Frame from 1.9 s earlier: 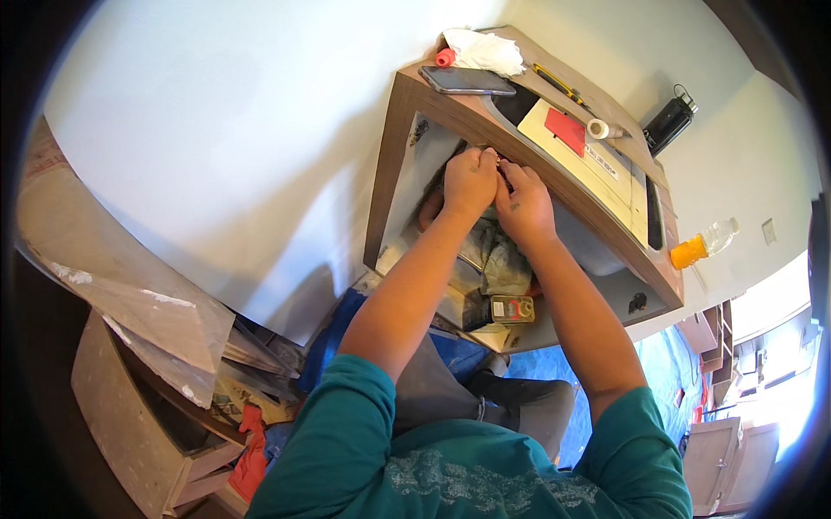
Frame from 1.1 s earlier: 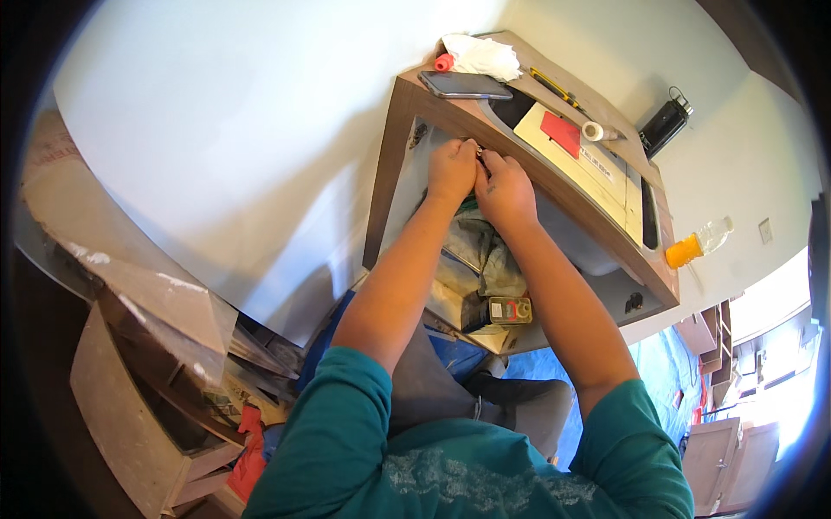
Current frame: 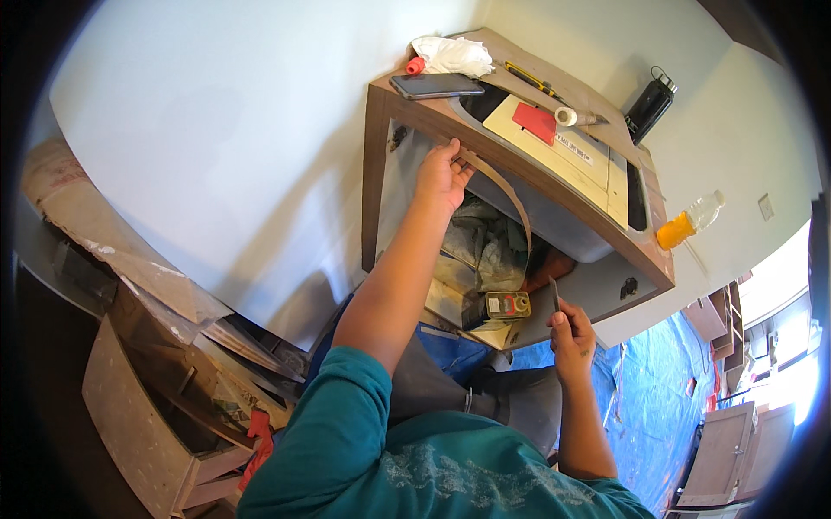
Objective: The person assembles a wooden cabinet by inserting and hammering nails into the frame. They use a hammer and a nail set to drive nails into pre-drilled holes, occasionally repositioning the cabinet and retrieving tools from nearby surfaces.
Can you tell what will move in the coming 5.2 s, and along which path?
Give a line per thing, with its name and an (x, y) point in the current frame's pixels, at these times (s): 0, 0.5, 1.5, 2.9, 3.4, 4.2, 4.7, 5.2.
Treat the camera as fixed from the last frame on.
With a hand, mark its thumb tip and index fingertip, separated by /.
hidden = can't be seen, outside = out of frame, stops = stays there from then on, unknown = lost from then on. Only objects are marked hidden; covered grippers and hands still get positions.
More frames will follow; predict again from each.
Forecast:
flat metal trimming blade with black grip: (556, 297) (521, 208) (456, 160) hidden (450, 156) (445, 155) stops
thin brown edge banding strip: (512, 195) (499, 176) (443, 143) hidden hidden (464, 253) (465, 257) (470, 260)
left hand: (454, 137)/(455, 138) (456, 143)/(457, 150) (441, 153)/(448, 158) (436, 131)/(441, 144) (440, 137)/(439, 154) (435, 134)/(436, 149) stops
right hand: (556, 314)/(556, 301) (523, 225)/(522, 203) (455, 170)/(459, 152) (440, 148)/(447, 142) (445, 159)/(446, 145) (440, 155)/(443, 144) (442, 154)/(444, 143) (438, 152)/(444, 151)

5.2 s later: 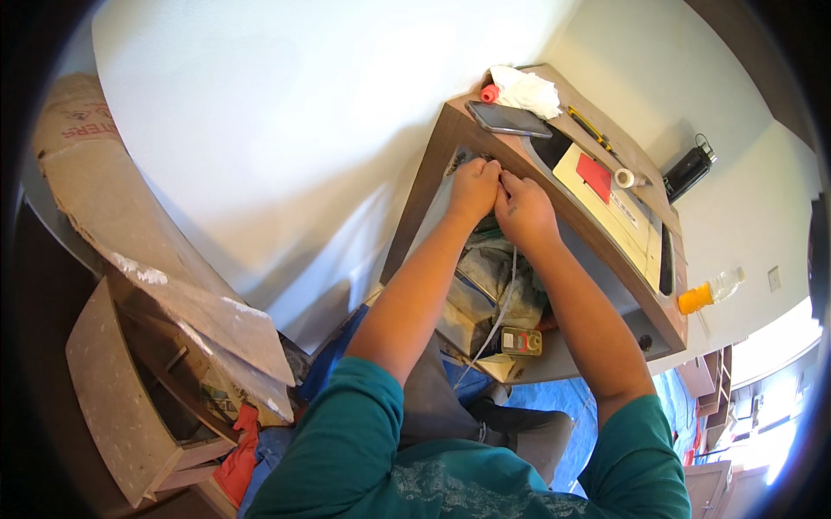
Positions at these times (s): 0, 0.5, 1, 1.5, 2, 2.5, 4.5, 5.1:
flat metal trimming blade with black grip: (503, 186) (498, 178) (500, 181) (502, 184) hidden hidden hidden (486, 182)
thin brown edge banding strip: (506, 298) (504, 286) (550, 374) hidden hidden hidden hidden hidden
left hand: (493, 164)/(491, 180) (492, 159)/(490, 174) (489, 154)/(492, 170) (493, 160)/(489, 176) (487, 154)/(485, 170) (484, 152)/(482, 167) (472, 144)/(470, 158) (455, 175)/(459, 179)
right hand: (498, 186)/(502, 185) (495, 180)/(501, 183) (493, 173)/(496, 176) (497, 181)/(502, 183) (491, 176)/(496, 178) (488, 172)/(493, 175) (476, 166)/(480, 165) (487, 197)/(494, 199)

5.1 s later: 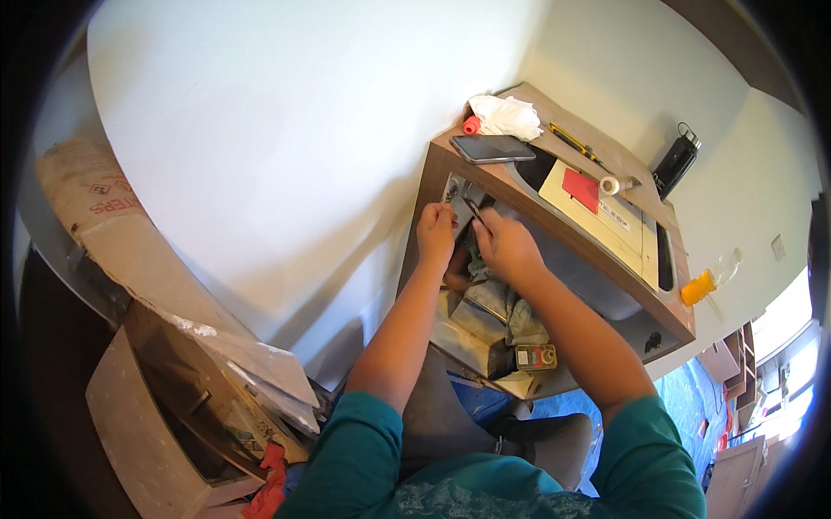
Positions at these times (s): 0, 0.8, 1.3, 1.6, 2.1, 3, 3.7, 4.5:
flat metal trimming blade with black grip: (475, 211) (536, 420) (526, 421) (525, 420) (529, 420) (524, 417) (526, 416) (529, 422)
left hand: (447, 207)/(451, 210) (432, 170)/(439, 170) (436, 188)/(443, 191) (425, 168)/(432, 168) (425, 174)/(430, 173) (418, 154)/(430, 153) (411, 141)/(414, 154) (434, 146)/(441, 150)
right hand: (478, 226)/(486, 226) (537, 427)/(534, 430) (527, 429)/(525, 427) (526, 429)/(524, 426) (529, 429)/(528, 426) (521, 423)/(517, 421) (523, 422)/(518, 420) (525, 428)/(522, 425)

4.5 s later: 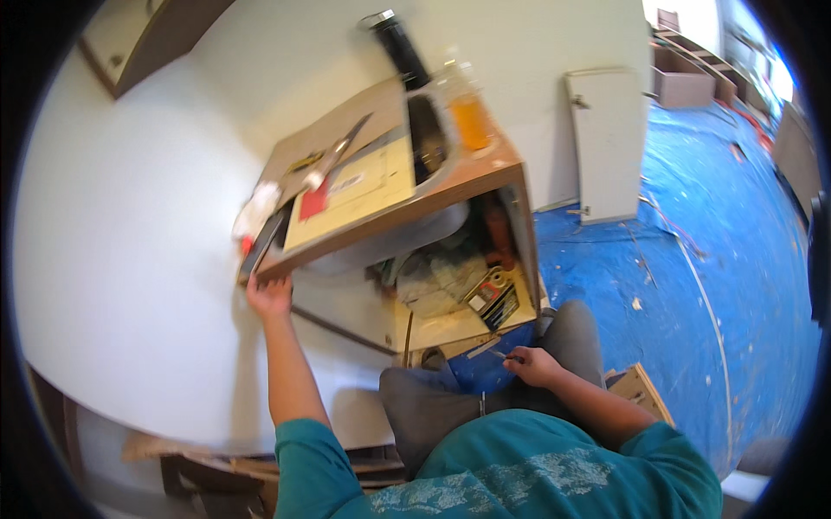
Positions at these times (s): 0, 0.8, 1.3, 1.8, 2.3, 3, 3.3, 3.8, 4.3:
flat metal trimming blade with black grip: (508, 357) (505, 358) (506, 353) (507, 354) (506, 350) (504, 350) (508, 352) (511, 352) (534, 328)
left hand: (249, 275)/(261, 264) (301, 269)/(319, 257) (394, 230)/(412, 219) (487, 194)/(493, 188) (490, 183)/(490, 187) (500, 181)/(495, 186) (507, 179)/(503, 186) (520, 201)/(512, 212) (470, 276)/(470, 277)
right hand: (504, 366)/(509, 362) (504, 364)/(508, 361) (505, 359)/(508, 358) (505, 358)/(507, 358) (503, 355)/(505, 354) (501, 356)/(503, 355) (505, 358)/(507, 358) (508, 355)/(509, 357) (542, 326)/(529, 329)

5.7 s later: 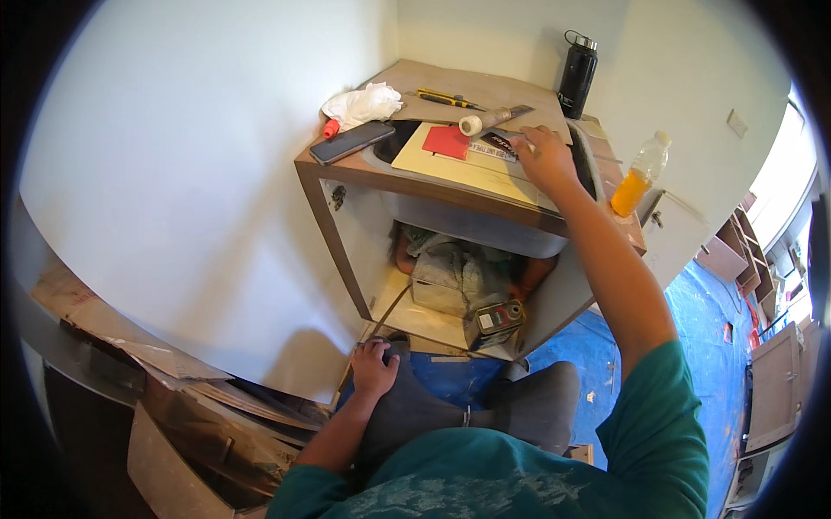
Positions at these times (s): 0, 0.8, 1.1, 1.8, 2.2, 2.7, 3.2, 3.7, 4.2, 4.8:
flat metal trimming blade with black grip: (501, 143) (518, 152) stops
black insulated water bottle: (576, 78) (576, 78) (576, 78) (576, 78) (576, 78) (576, 78) (582, 73) (598, 60) (597, 63) (587, 75)
left hand: (394, 358)/(386, 347) (407, 372)/(410, 360) (440, 402)/(443, 396) (483, 377)/(477, 381) (490, 364)/(484, 362) (565, 282)/(555, 312) (577, 59)/(540, 45) (597, 64)/(569, 43) (593, 73)/(566, 53) (576, 79)/(556, 64)
right hand: (514, 144)/(523, 132) (541, 396)/(553, 381) (541, 390)/(551, 376) (546, 394)/(554, 380) (544, 395)/(544, 385) (563, 383)/(556, 392) (614, 423)/(606, 431) (586, 492)/(582, 498) (603, 458)/(595, 467) (581, 472)/(576, 483)

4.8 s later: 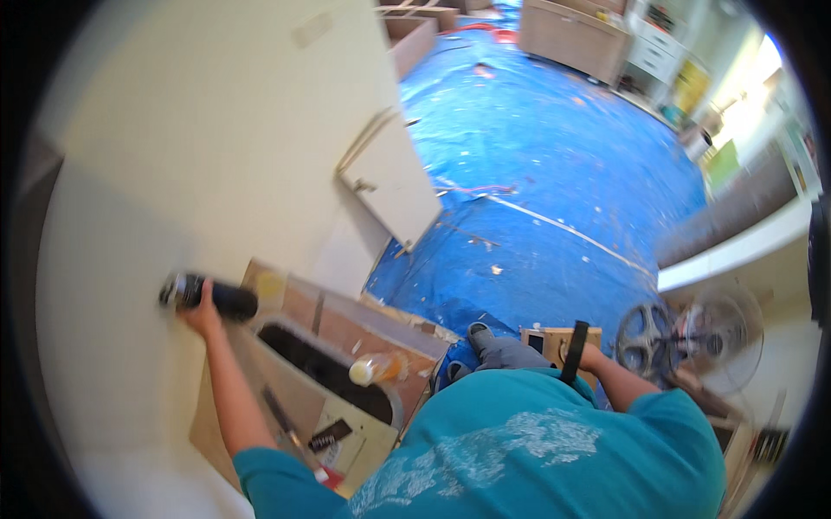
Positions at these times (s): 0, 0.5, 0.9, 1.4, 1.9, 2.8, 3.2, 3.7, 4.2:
left hand: (207, 281)/(183, 288) (170, 344)/(158, 350) (336, 167)/(351, 179) (534, 131)/(543, 132) (533, 97)/(532, 101) (487, 45)/(483, 49) (482, 32)/(481, 35) (504, 3)/(503, 5) (481, 45)/(476, 49)
right hand: (561, 355)/(568, 354) (564, 310)/(570, 313) (563, 215)/(567, 221) (610, 112)/(575, 125) (566, 88)/(566, 92) (568, 93)/(573, 103) (570, 72)/(573, 77) (563, 75)/(565, 80) (590, 57)/(590, 61)

